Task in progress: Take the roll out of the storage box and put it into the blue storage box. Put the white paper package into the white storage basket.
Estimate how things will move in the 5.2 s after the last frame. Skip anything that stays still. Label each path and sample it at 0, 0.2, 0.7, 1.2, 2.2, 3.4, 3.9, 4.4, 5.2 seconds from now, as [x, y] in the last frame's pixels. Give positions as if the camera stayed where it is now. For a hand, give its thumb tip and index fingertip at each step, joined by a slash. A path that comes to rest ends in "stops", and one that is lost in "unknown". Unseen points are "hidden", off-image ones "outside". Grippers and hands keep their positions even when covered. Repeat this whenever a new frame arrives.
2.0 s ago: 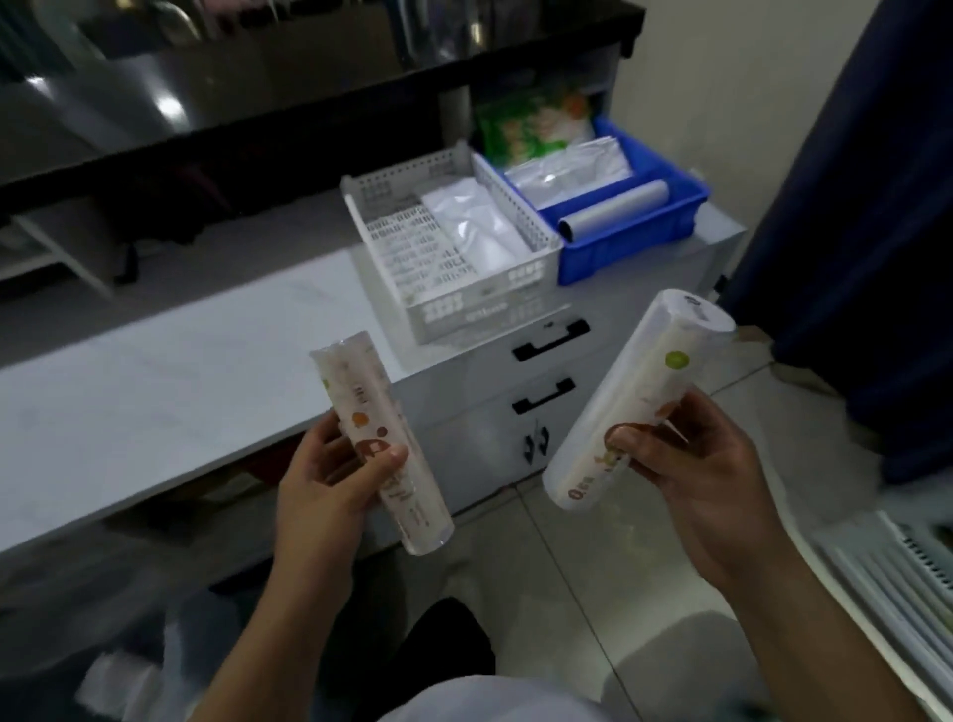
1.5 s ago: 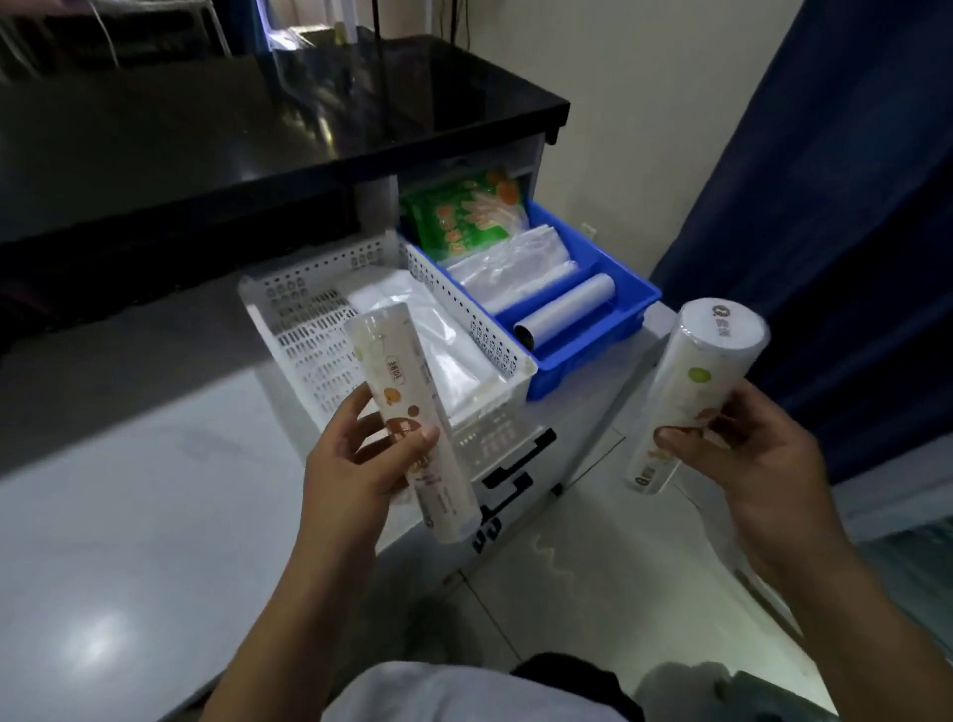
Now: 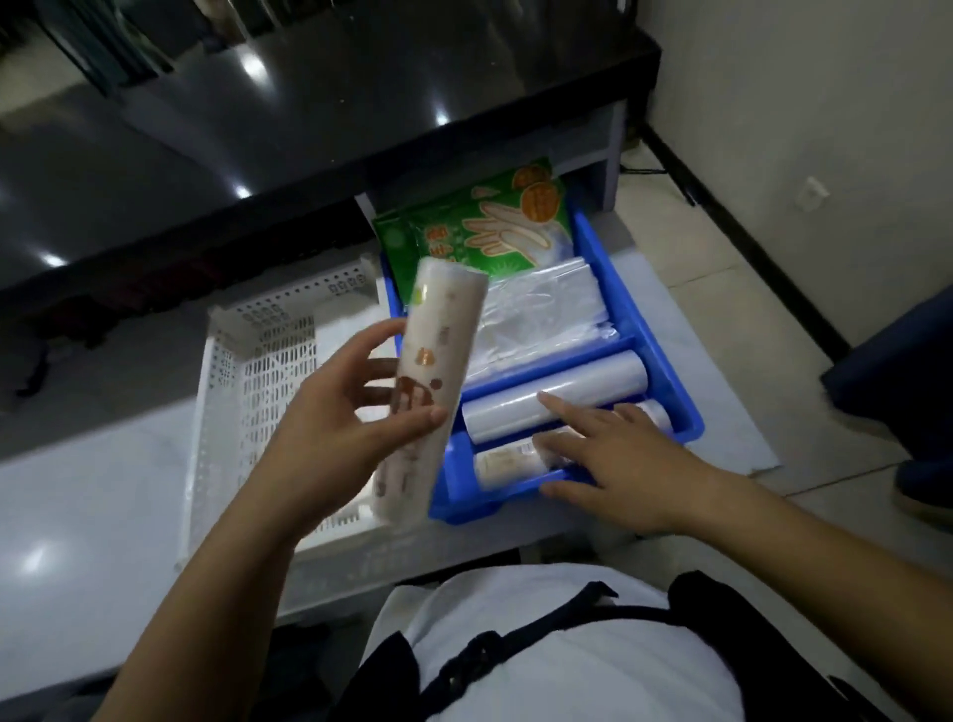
white roll with printed wrapper: [427, 390] [536, 383] [580, 402] [570, 414] [553, 416] [565, 409] stops
left hand: [450, 414]/[426, 316] [543, 410]/[562, 322] [593, 412]/[613, 349] [481, 412]/[493, 390] [533, 495]/[537, 448] outside/[50, 622] outside outside outside
right hand: [545, 481]/[534, 441] [625, 464]/[601, 424] [665, 489]/[656, 435] [589, 457]/[575, 400] [583, 428]/[566, 388] outside/[131, 600] outside outside outside

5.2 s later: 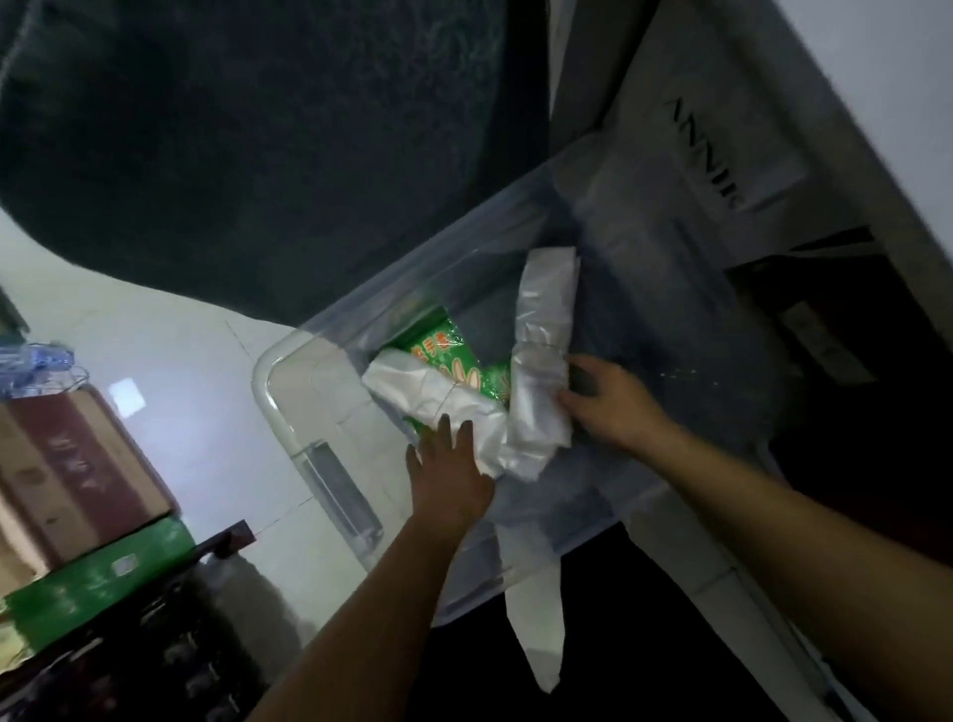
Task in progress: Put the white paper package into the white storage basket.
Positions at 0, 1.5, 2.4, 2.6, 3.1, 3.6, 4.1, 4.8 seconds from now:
white package with rubber band: [542, 357] outside hidden hidden hidden outside outside outside
left hand: [491, 471]/[464, 416] outside/[499, 683] unknown
right hand: [552, 394]/[557, 365] outside unknown

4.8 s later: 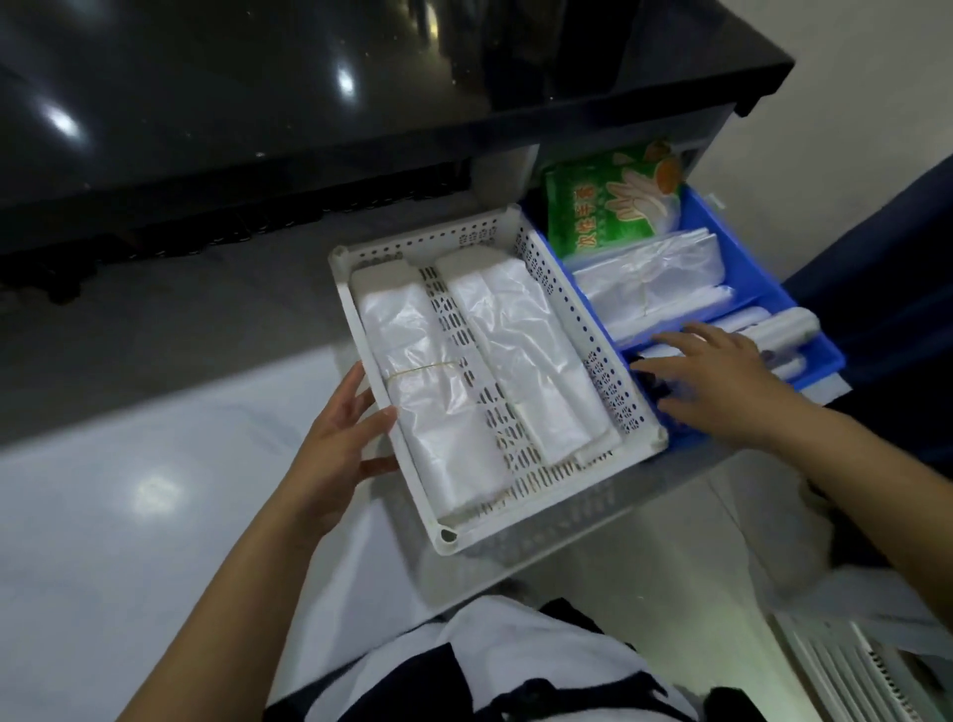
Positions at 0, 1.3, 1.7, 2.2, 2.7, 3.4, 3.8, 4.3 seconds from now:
left hand: [396, 406]/[380, 355] [475, 551]/[417, 507] [459, 540]/[426, 487] outside outside outside outside outside
right hand: [657, 405]/[632, 364] [673, 443]/[662, 413] [679, 448]/[659, 419] outside/[417, 693] outside outside outside outside

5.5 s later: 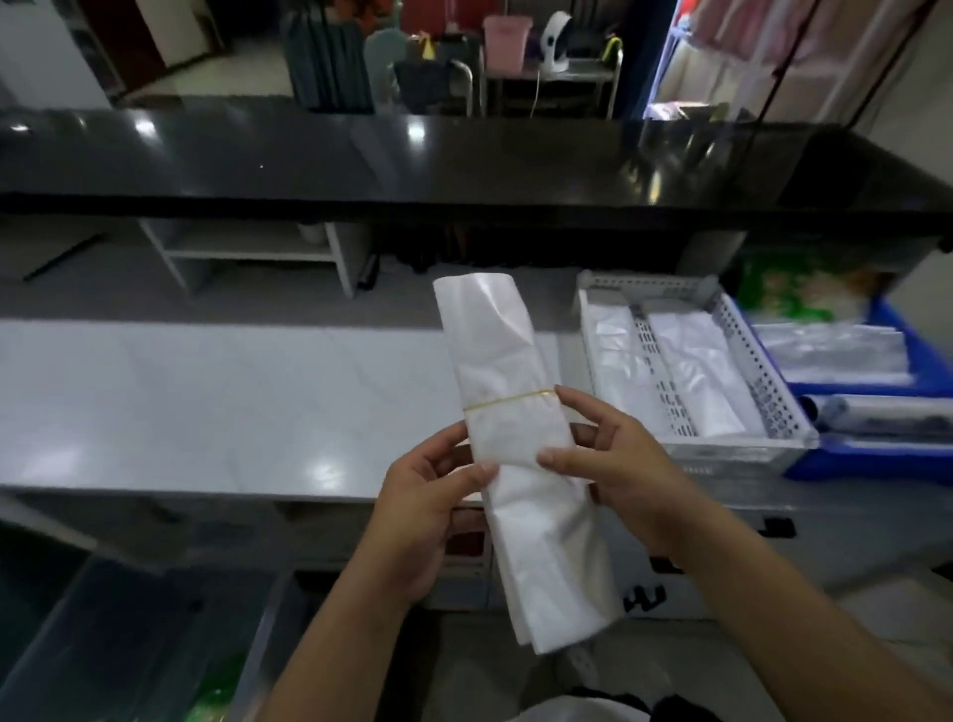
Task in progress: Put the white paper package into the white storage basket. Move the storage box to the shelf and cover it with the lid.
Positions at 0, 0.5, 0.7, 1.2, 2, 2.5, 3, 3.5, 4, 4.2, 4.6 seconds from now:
white package with rubber band: [521, 447] [675, 346] [642, 345] [642, 346] hidden hidden hidden hidden hidden hidden hidden
clear plastic storage box: [156, 648] [156, 648] [156, 648] [156, 648] [156, 648] [156, 648] [168, 708] outside outside outside outside
left hand: [502, 463]/[500, 419] [611, 358]/[585, 351] [608, 364]/[597, 359] [615, 388]/[587, 366] outside outside outside outside outside outside outside
right hand: [539, 458]/[540, 386] [664, 356]/[663, 329] [630, 366]/[635, 336] [627, 377]/[641, 336] outside outside [202, 707]/[185, 664] [171, 654]/[174, 613] [175, 596]/[207, 615] [164, 594]/[184, 624] [255, 674]/outside

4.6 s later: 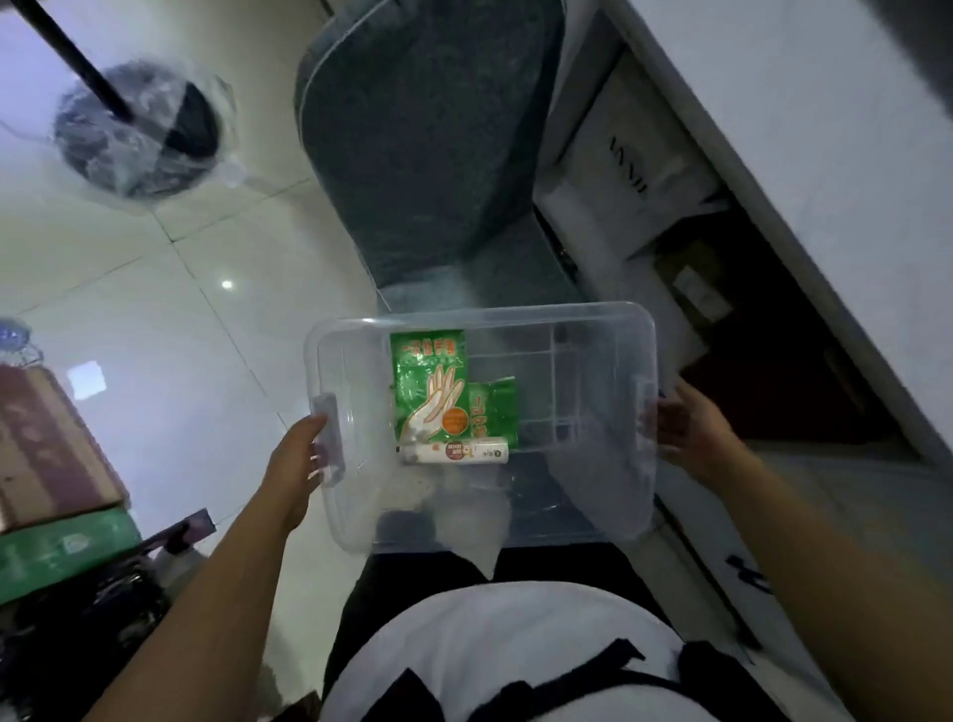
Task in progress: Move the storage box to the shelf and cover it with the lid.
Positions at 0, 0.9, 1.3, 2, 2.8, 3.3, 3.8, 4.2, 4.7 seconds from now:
clear plastic storage box: [484, 424] outside outside outside outside outside outside outside outside
left hand: [325, 419]/[330, 424] outside outside outside outside outside outside outside outside
right hand: [667, 378]/[641, 409] outside outside outside outside outside outside outside outside

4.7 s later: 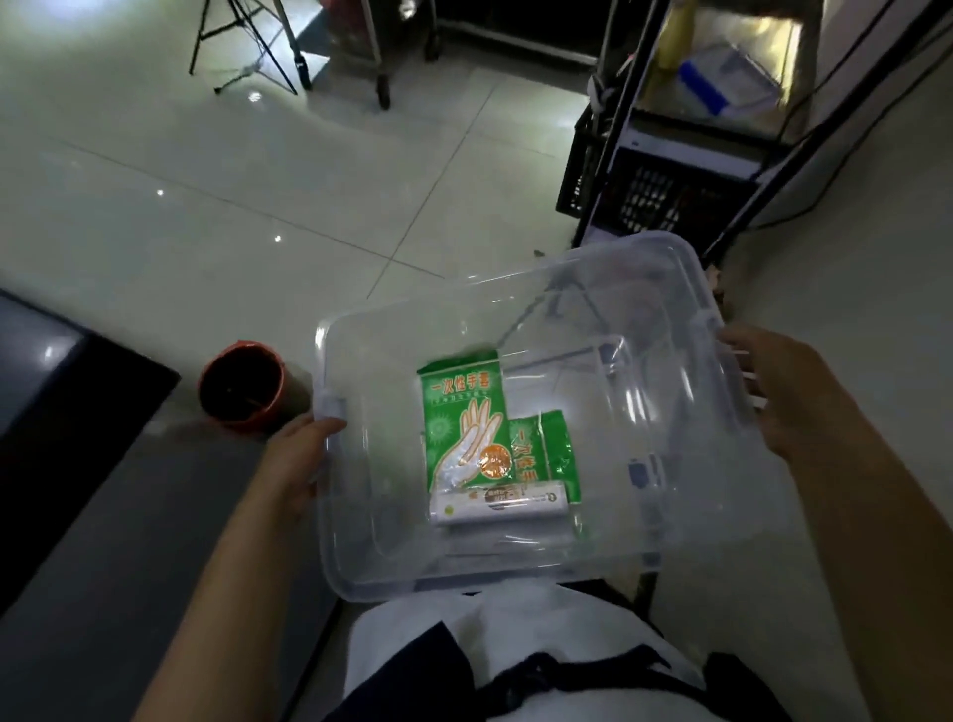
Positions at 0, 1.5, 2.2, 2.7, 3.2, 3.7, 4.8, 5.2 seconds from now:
clear plastic storage box: [533, 424] outside outside outside outside outside [564, 106] [560, 108]
left hand: [343, 424]/[345, 411] outside outside outside outside outside [586, 74]/[589, 74] [623, 86]/[640, 83]
right hand: [715, 330]/[708, 346] outside outside outside outside outside [560, 137]/[566, 145] [560, 122]/[566, 128]

